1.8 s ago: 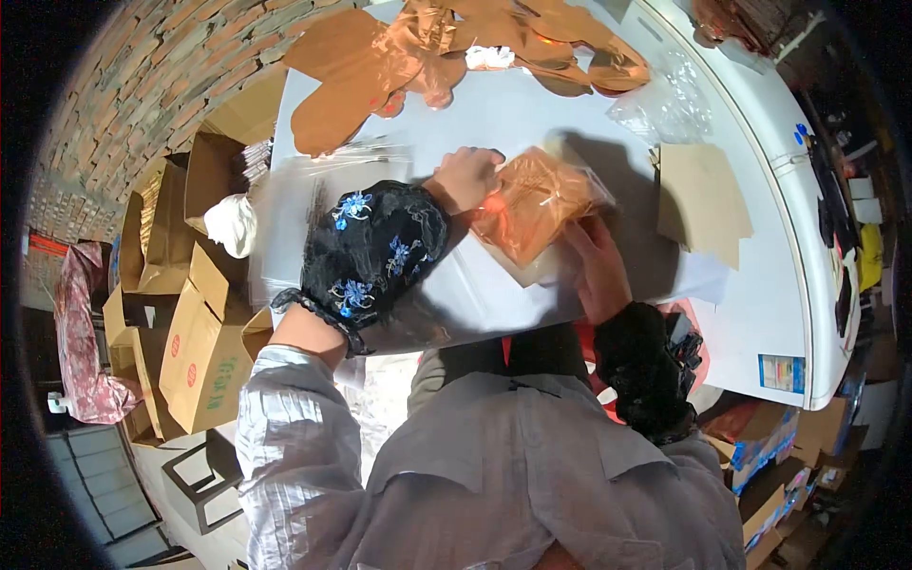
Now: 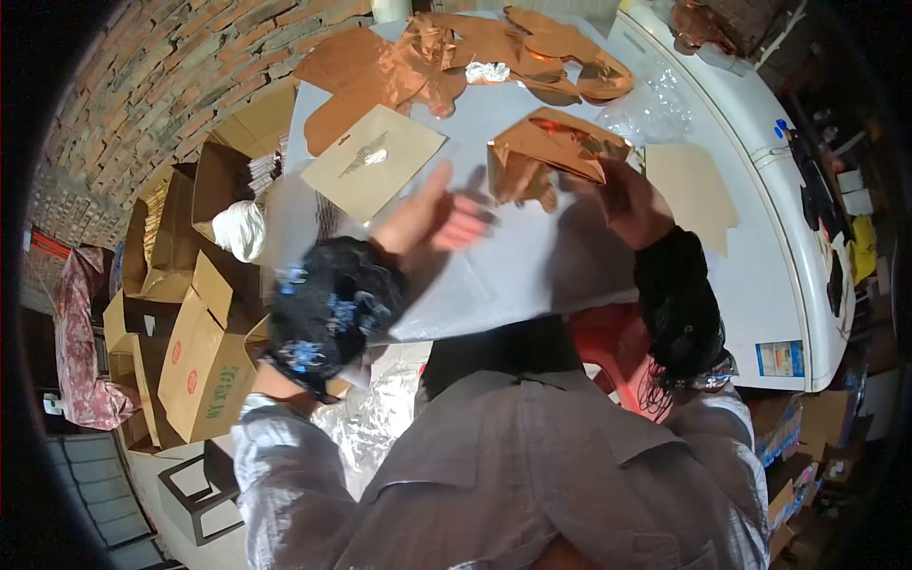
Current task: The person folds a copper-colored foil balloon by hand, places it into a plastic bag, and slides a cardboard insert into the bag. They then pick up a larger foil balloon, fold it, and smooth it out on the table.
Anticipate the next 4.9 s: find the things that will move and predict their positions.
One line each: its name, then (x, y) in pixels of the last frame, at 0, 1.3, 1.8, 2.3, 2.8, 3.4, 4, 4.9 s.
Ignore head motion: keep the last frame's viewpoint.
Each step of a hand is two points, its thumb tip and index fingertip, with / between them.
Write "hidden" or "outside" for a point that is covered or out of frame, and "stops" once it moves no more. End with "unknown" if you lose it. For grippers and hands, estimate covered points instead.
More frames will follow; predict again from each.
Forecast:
copper foil balloon: (549, 154) (522, 185) (515, 170) (535, 175) (544, 196) (539, 191) (544, 185) (564, 195)
left hand: (443, 171)/(465, 200) (502, 209)/(472, 154) (495, 223)/(465, 173) (519, 114)/(553, 105) (523, 126)/(545, 103) (511, 199)/(487, 183) (544, 208)/(536, 192) (541, 239)/(528, 208)
right hand: (612, 163)/(601, 159) (562, 181)/(560, 160) (537, 52)/(541, 57) (607, 275)/(603, 251) (558, 335)/(546, 328) (575, 219)/(572, 202) (568, 242)/(579, 201) (651, 255)/(634, 250)

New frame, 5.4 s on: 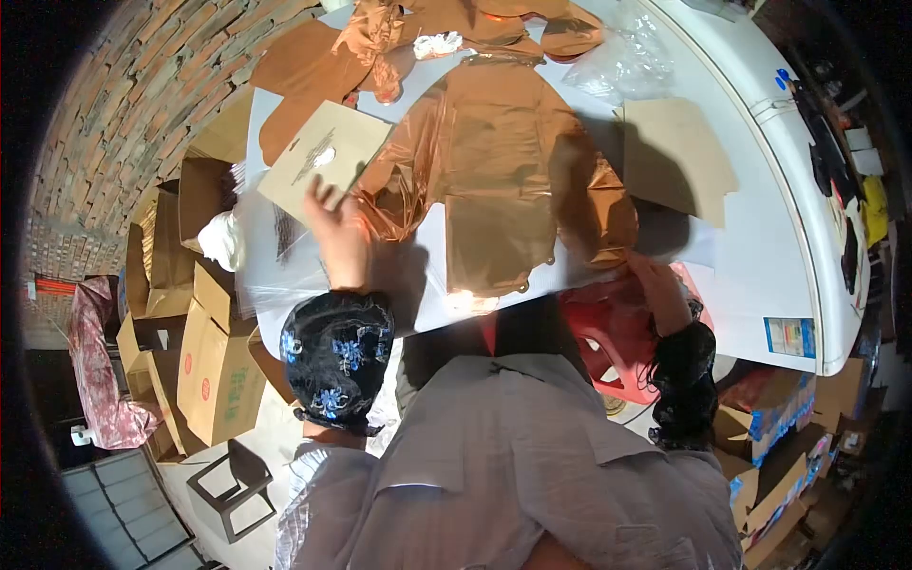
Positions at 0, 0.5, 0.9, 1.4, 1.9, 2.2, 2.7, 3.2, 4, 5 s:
copper foil balloon: (497, 174) (488, 178) (485, 164) (483, 170) (495, 171) (492, 174) (489, 174) (473, 175) (481, 178) (494, 203)
left hand: (348, 196)/(325, 177) (505, 288)/(484, 211) (452, 244)/(447, 212) (467, 200)/(454, 150) (425, 135)/(420, 101) (414, 143)/(413, 119) (455, 103)/(440, 77) (451, 109)/(433, 72) (428, 119)/(420, 88) (433, 159)/(427, 138)
right hand: (627, 268)/(619, 267) (569, 211)/(577, 206) (527, 192)/(554, 180) (528, 197)/(554, 178) (531, 194)/(556, 175) (535, 197)/(554, 174) (526, 120)/(536, 107) (495, 117)/(507, 103) (503, 113)/(508, 119) (543, 125)/(552, 125)

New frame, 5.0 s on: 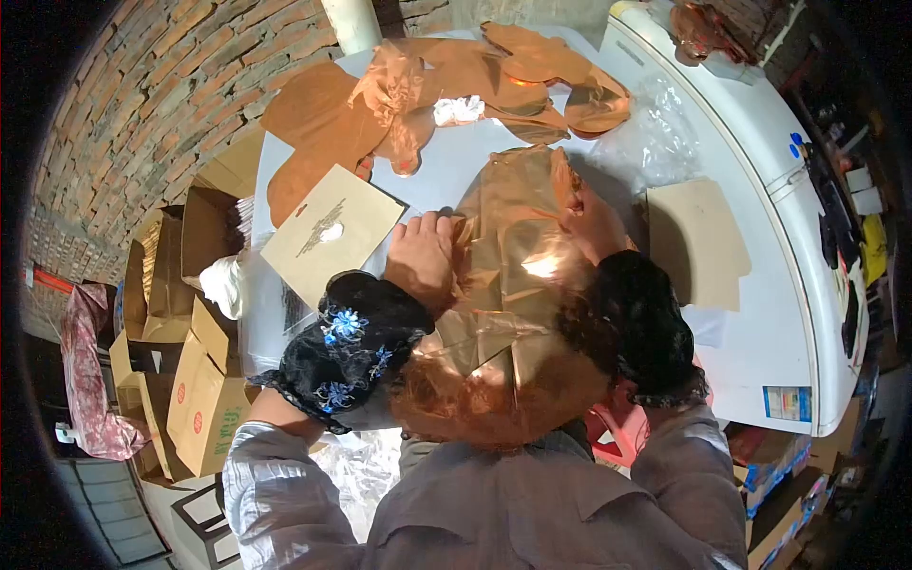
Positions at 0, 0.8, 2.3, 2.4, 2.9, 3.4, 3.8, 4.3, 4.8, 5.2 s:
copper foil balloon: (510, 296) (516, 294) (516, 293) (516, 294) (513, 290) (508, 307) (501, 319) (540, 345) (560, 329) (557, 322)
left hand: (451, 249)/(445, 224) (456, 241)/(447, 220) (449, 249)/(448, 216) (449, 251)/(448, 216) (451, 247)/(450, 216) (450, 240)/(446, 220) (447, 428)/(442, 416) (496, 444)/(501, 450) (456, 421)/(469, 437) (456, 414)/(466, 430)
right hand: (564, 213)/(573, 212) (567, 204)/(576, 208) (564, 193)/(580, 189) (566, 195)/(580, 192) (559, 196)/(574, 202) (559, 188)/(573, 191) (548, 196)/(560, 196) (660, 296)/(656, 293) (620, 405)/(610, 398) (601, 394)/(585, 389)

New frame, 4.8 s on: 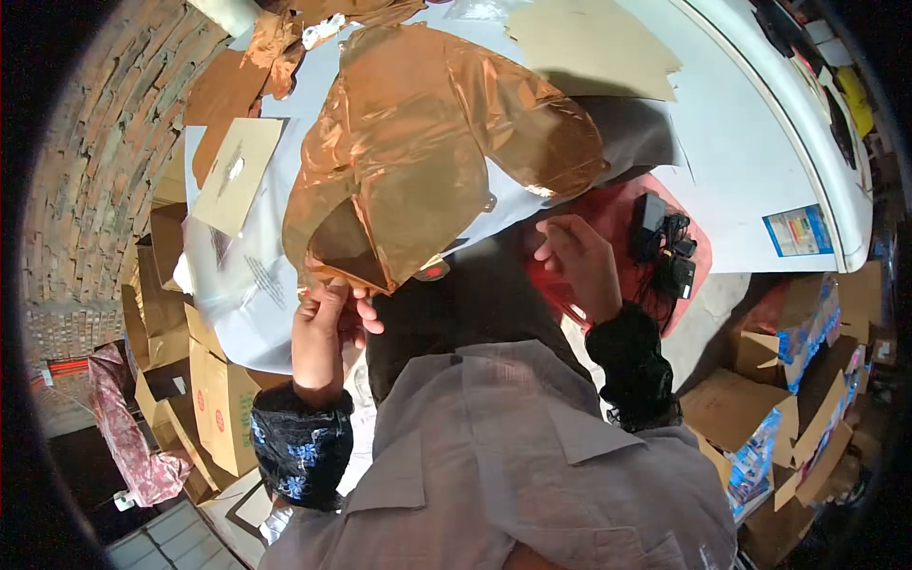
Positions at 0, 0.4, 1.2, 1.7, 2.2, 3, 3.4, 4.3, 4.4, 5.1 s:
copper foil balloon: (420, 150) (420, 147) (409, 140) (408, 140) (409, 133) (410, 139) (388, 149) (371, 143) (372, 146) (375, 154)
left hand: (333, 278)/(358, 297) (336, 272)/(359, 292) (324, 207)/(308, 185) (366, 89)/(337, 69) (374, 27)/(354, 24) (377, 60)/(365, 56) (334, 78)/(330, 73) (293, 71)/(282, 61) (296, 90)/(283, 79) (330, 133)/(310, 118)
right hand: (550, 232)/(540, 230) (514, 219)/(500, 223) (504, 211)/(506, 223) (435, 180)/(453, 126) (441, 187)/(454, 129) (441, 188)/(450, 133) (416, 186)/(419, 134) (405, 184)/(411, 132) (405, 182)/(411, 132) (430, 153)/(428, 130)

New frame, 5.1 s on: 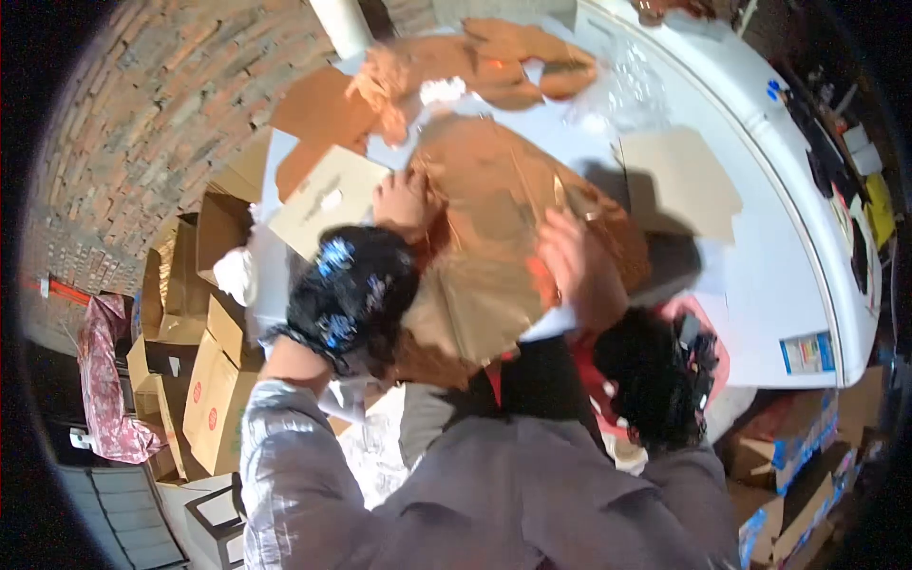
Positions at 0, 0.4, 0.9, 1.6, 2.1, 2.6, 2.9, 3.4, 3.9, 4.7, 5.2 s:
left hand: (438, 200)/(419, 178) (523, 332)/(517, 258) (521, 338)/(527, 282) (420, 152)/(410, 141) (434, 143)/(423, 133) (434, 142)/(424, 126) (426, 138)/(419, 122) (420, 141)/(416, 124) (420, 138)/(416, 120) (416, 141)/(414, 122) (422, 136)/(419, 121)
right hand: (544, 259)/(547, 237) (595, 295)/(588, 276) (587, 301)/(582, 284) (532, 158)/(527, 157) (504, 141)/(501, 141) (528, 143)/(530, 128) (527, 147)/(526, 132) (519, 151)/(512, 138) (516, 140)/(514, 138) (503, 126)/(503, 137) (501, 127)/(501, 138)

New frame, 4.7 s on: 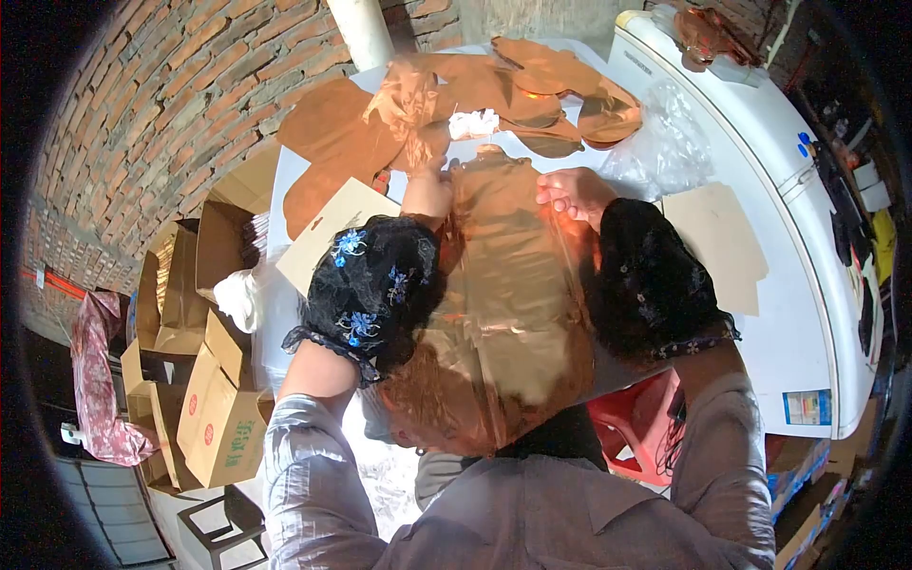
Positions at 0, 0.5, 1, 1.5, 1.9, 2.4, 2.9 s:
copper foil balloon: (506, 292) (507, 293) (529, 330) (510, 334) (511, 333) (520, 320) (521, 319)
left hand: (445, 183)/(442, 159) (452, 179)/(448, 159) (421, 247)/(430, 213) (499, 488)/(519, 461) (472, 458)/(493, 428) (472, 448)/(488, 416) (470, 447)/(484, 416)
right hand: (544, 177)/(541, 188) (542, 179)/(538, 187) (624, 233)/(609, 223) (609, 422)/(607, 404) (605, 386)/(601, 368) stops

